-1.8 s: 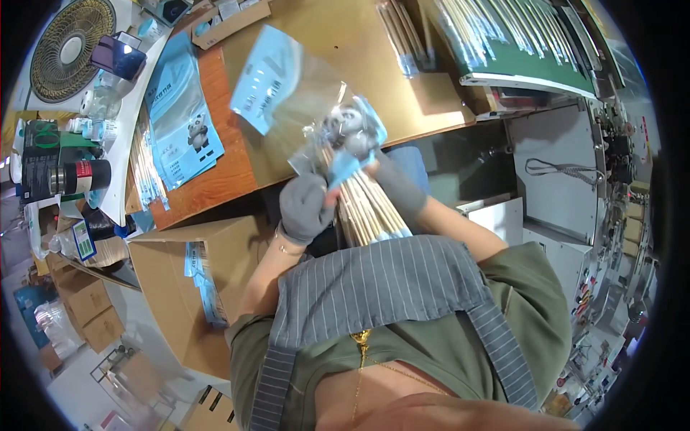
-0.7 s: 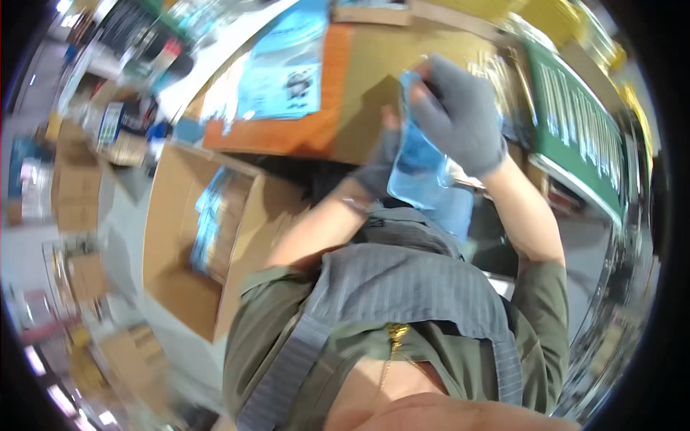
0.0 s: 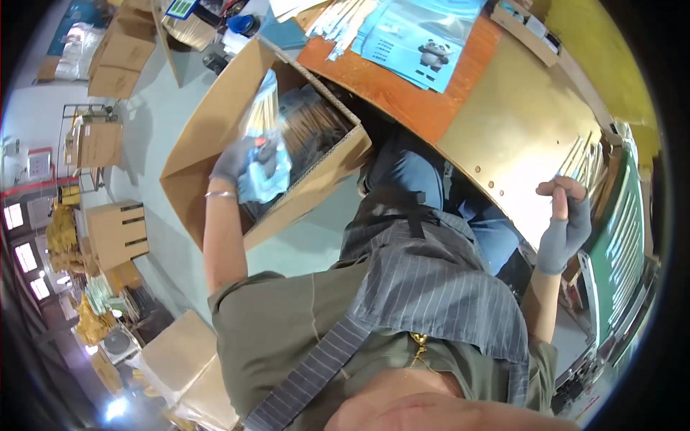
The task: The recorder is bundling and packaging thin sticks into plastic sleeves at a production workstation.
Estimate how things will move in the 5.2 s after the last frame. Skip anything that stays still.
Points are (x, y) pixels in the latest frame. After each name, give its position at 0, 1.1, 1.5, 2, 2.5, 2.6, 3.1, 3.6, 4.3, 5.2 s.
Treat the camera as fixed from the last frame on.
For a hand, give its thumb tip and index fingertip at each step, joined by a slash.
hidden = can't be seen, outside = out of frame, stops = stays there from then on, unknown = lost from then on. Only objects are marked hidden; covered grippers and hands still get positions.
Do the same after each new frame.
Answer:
bundle of wrapped chopsticks: (580, 167) (543, 132) stops
left hand: (260, 140)/(268, 138) (527, 118)/(522, 97) (528, 116)/(524, 95) (533, 123)/(529, 96) (532, 123)/(524, 91) (533, 123)/(526, 93) (531, 125)/(527, 94) (523, 115)/(519, 83) (526, 130)/(526, 98) (522, 130)/(525, 101)
right hand: (559, 192)/(557, 179) (566, 164)/(570, 167) (528, 222)/(546, 222) (525, 212)/(544, 212) (525, 212)/(544, 212) (525, 212)/(544, 212) (527, 216)/(546, 217) (525, 212)/(544, 212) (524, 220)/(542, 219) (627, 245)/(626, 259)

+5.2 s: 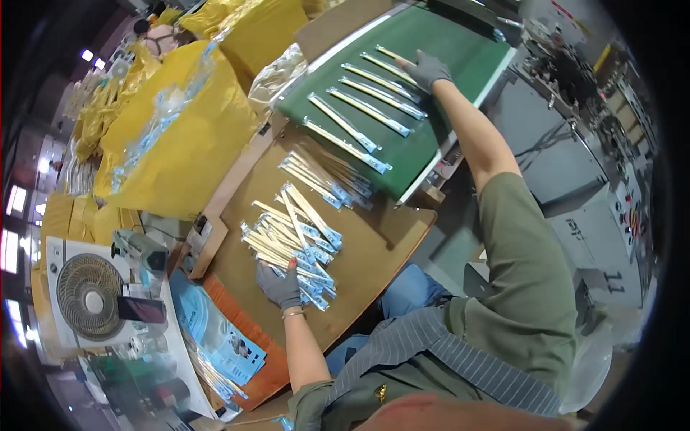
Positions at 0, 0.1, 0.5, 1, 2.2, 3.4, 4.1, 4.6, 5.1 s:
bundle of wrapped chopsticks: (293, 242) (293, 242) (304, 231) (284, 259) (350, 354) (368, 329) (354, 346) (294, 346) (309, 376)
blue panda-print plastic bag: (216, 329) (216, 329) (216, 329) (216, 329) (216, 329) (272, 299) (280, 321) (296, 352) (300, 386)
left hand: (293, 260)/(267, 256) (295, 261)/(266, 257) (281, 238)/(275, 238) (250, 246)/(263, 234) (249, 363)/(244, 362) (305, 302)/(295, 291) (323, 339)/(306, 328) (257, 356)/(253, 338) (313, 366)/(307, 339)
right hand: (390, 66)/(408, 54) (367, 89)/(381, 72) (299, 164)/(321, 153) (257, 256)/(262, 236) (300, 336)/(304, 339) (317, 307)/(307, 306) (310, 321)/(292, 312) (298, 314)/(290, 312) (295, 405)/(292, 402)

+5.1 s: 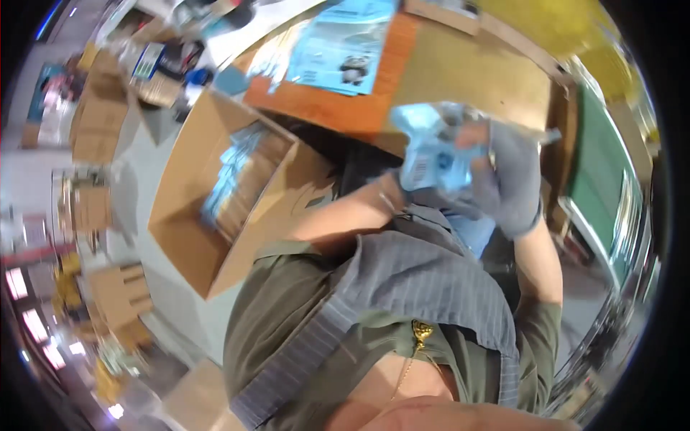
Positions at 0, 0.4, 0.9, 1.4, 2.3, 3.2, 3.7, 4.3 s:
bundle of wrapped chopsticks: (442, 156) (228, 132) (231, 216) hidden hidden hidden hidden hidden
blue panda-print plastic bag: (439, 149) (229, 158) (228, 213) hidden hidden hidden hidden hidden
left hand: (437, 156)/(448, 140) (214, 183)/(218, 149) (202, 193)/(207, 190) unknown
right hand: (471, 152)/(465, 147) (404, 236)/(389, 222) (443, 120)/(444, 110) (440, 151)/(447, 128) (440, 151)/(448, 128) (444, 151)/(452, 128) (434, 160)/(452, 125) (446, 142)/(465, 115)

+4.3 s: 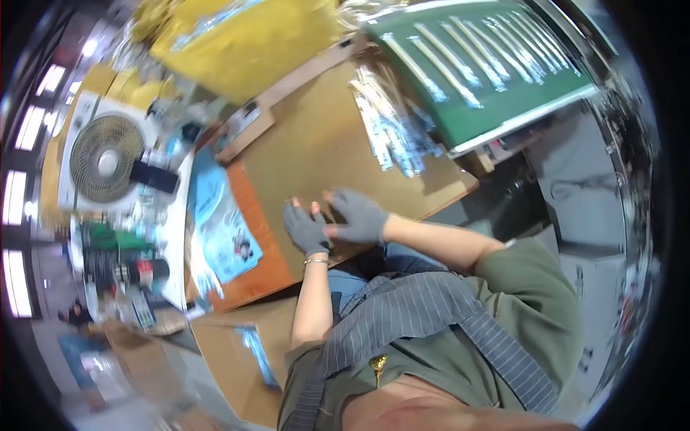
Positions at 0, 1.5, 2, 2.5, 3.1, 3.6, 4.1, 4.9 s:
single wrapped chopstick pair: hidden hidden hidden (648, 245) (648, 245) (532, 95) (483, 44) (438, 63)
left hand: (317, 203)/(297, 198) (320, 174)/(311, 173) (331, 177)/(307, 168) (324, 169)/(298, 159) (322, 175)/(297, 165) (327, 176)/(302, 165) (323, 182)/(298, 169) (328, 187)/(303, 173)
right hand: (330, 231)/(328, 192) (391, 203)/(397, 186) (392, 205)/(398, 190) (381, 197)/(388, 183) (379, 202)/(386, 188) (499, 91)/(511, 82) (478, 49)/(485, 45) (479, 51)/(491, 49)

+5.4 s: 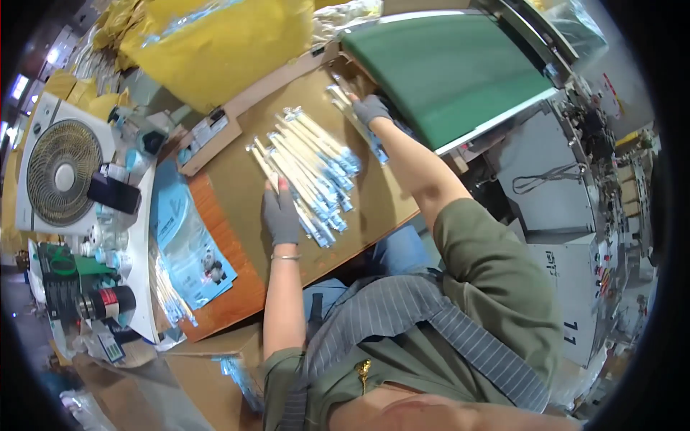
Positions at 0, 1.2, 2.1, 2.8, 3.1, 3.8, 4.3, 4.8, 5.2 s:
bundle of wrapped chopsticks: (307, 175) (312, 279) (326, 297) (335, 285) (337, 287) (330, 289) (243, 267) (255, 369) (206, 395)
blue panda-print plastic bag: (192, 237) (192, 237) (182, 251) (241, 258) (239, 269) (319, 286) (248, 242) (258, 347) (221, 395)
left hand: (282, 181)/(276, 178) (301, 275)/(314, 247) (188, 278)/(187, 287) (277, 243)/(279, 251) (295, 258)/(292, 265) (335, 297)/(328, 298) (217, 238)/(199, 239) (222, 318)/(239, 310) (215, 415)/(214, 399)
right hand: (338, 101)/(360, 101) (264, 269)/(246, 243) (286, 263)/(279, 264) (288, 259)/(273, 248) (282, 242)/(274, 249) (341, 268)/(354, 255) (234, 197)/(231, 183) (214, 351)/(202, 354) (256, 393)/(221, 401)

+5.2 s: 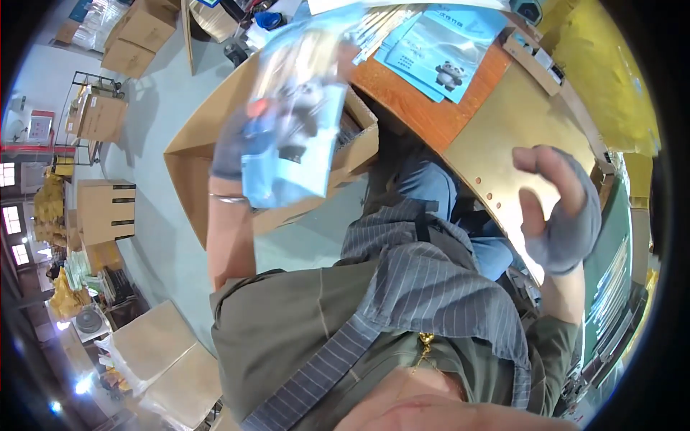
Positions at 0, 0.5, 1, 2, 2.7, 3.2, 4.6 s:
blue panda-print plastic bag: (296, 108) (317, 101) hidden hidden hidden hidden hidden
bundle of wrapped chopsticks: hidden hidden (567, 199) (567, 199) (567, 199) (544, 152) (533, 148)
left hand: (256, 106)/(279, 100) (318, 74)/(315, 66) (512, 128)/(509, 100) (517, 131)/(513, 108) (518, 138)/(515, 112) (528, 142)/(531, 124) (527, 136)/(525, 110)
right hand: (529, 191)/(540, 147) (520, 189)/(529, 177) (487, 191)/(506, 182) (480, 191)/(508, 180) (537, 180)/(561, 179) (550, 161)/(552, 164) (517, 203)/(534, 206)

